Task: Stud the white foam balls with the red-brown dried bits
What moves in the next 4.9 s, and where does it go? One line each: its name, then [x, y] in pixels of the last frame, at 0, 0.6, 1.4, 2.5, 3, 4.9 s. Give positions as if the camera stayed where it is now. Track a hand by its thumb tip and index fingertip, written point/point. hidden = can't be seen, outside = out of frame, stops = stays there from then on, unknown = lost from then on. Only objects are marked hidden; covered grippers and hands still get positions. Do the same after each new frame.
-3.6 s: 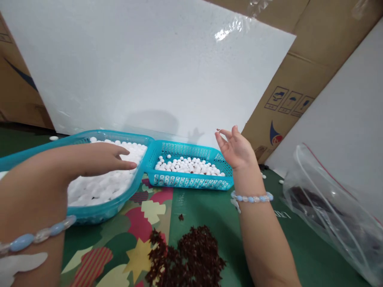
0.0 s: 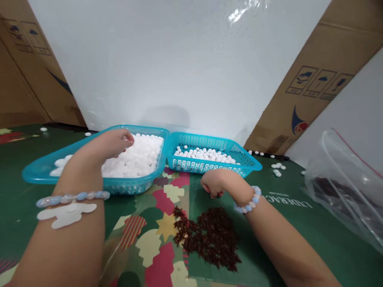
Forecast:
handful of white foam balls: [126, 139] [109, 137] [107, 137] [175, 123] [172, 128] [195, 156]
left hand: [131, 145]/[133, 145] [112, 124]/[114, 117] [111, 121]/[112, 126] [176, 112]/[182, 114] [170, 115]/[177, 116] [201, 145]/[209, 148]

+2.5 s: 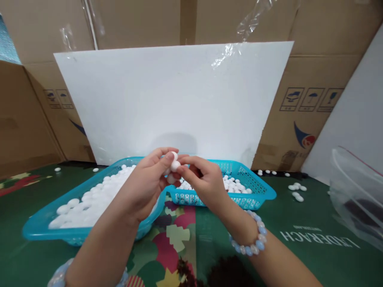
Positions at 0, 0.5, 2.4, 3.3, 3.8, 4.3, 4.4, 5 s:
handful of white foam balls: [174, 163] [172, 167] [198, 195] [205, 236] [196, 228] [201, 233] [201, 235] [209, 231]
left hand: [173, 154]/[179, 156] [168, 155]/[174, 158] [203, 182]/[211, 186] [210, 218]/[214, 228] [202, 213]/[202, 220] [204, 216]/[203, 225] [205, 216]/[205, 226] [207, 223]/[205, 226]
right hand: [177, 167]/[173, 169] [177, 168]/[171, 166] [209, 221]/[212, 224] [205, 233]/[203, 222] [204, 229]/[202, 225] [203, 231]/[206, 231] [204, 233]/[207, 233] [208, 234]/[206, 235]

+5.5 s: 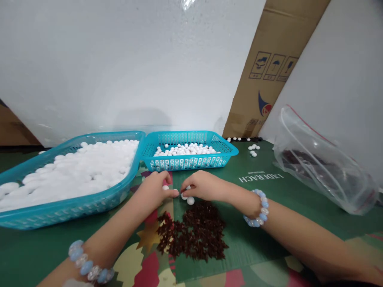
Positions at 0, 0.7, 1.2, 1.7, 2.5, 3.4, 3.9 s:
white foam ball: hidden [198, 199] [218, 183] [226, 177] stops
left hand: [175, 191]/[169, 186] [169, 201]/[172, 198] [167, 197]/[167, 198] [133, 227]/[141, 229] [162, 194]/[163, 198] [150, 198]/[153, 204] [150, 199]/[151, 200]
right hand: [183, 195]/[179, 197] [195, 199]/[195, 199] [213, 186]/[218, 184] [234, 195]/[227, 183] [225, 198]/[219, 209] [170, 187]/[165, 193] [167, 195]/[161, 196]

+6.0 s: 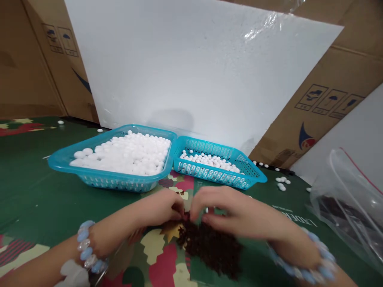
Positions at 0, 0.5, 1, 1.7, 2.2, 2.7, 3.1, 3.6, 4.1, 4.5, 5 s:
pinch of red-brown dried bits: hidden [184, 209] [187, 193] [180, 191] [177, 192] [178, 191] stops

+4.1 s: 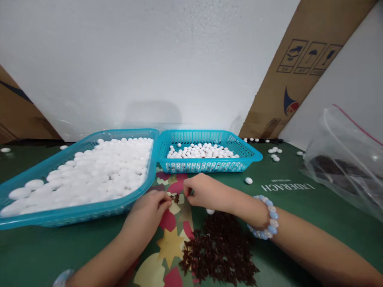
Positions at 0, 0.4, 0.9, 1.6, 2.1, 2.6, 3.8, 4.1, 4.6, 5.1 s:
left hand: [168, 200]/[171, 209] [166, 202]/[169, 199] [165, 196]/[167, 194] [167, 198]/[168, 198] [173, 192]/[168, 190] [171, 190]/[167, 193] [169, 205]/[172, 208] [169, 205]/[173, 206] [169, 206]/[170, 201] [166, 204]/[166, 192]
right hand: [191, 198]/[186, 201] [187, 197]/[182, 201] [188, 195]/[180, 196] [177, 201]/[174, 201] [177, 200]/[170, 195] [171, 194]/[169, 198] [185, 196]/[182, 195] [184, 201]/[180, 196] [184, 201]/[177, 197] [190, 195]/[184, 194]

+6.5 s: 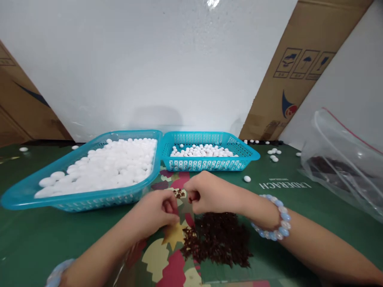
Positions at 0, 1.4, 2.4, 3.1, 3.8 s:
left hand: [174, 218]/[174, 214] [179, 269]/[180, 266] [183, 269]/[183, 275] [178, 210]/[182, 213] [169, 233]/[171, 237]
right hand: [195, 205]/[200, 201] [184, 201]/[180, 196] [186, 199]/[185, 199] [189, 194]/[188, 195] [211, 204]/[206, 204]

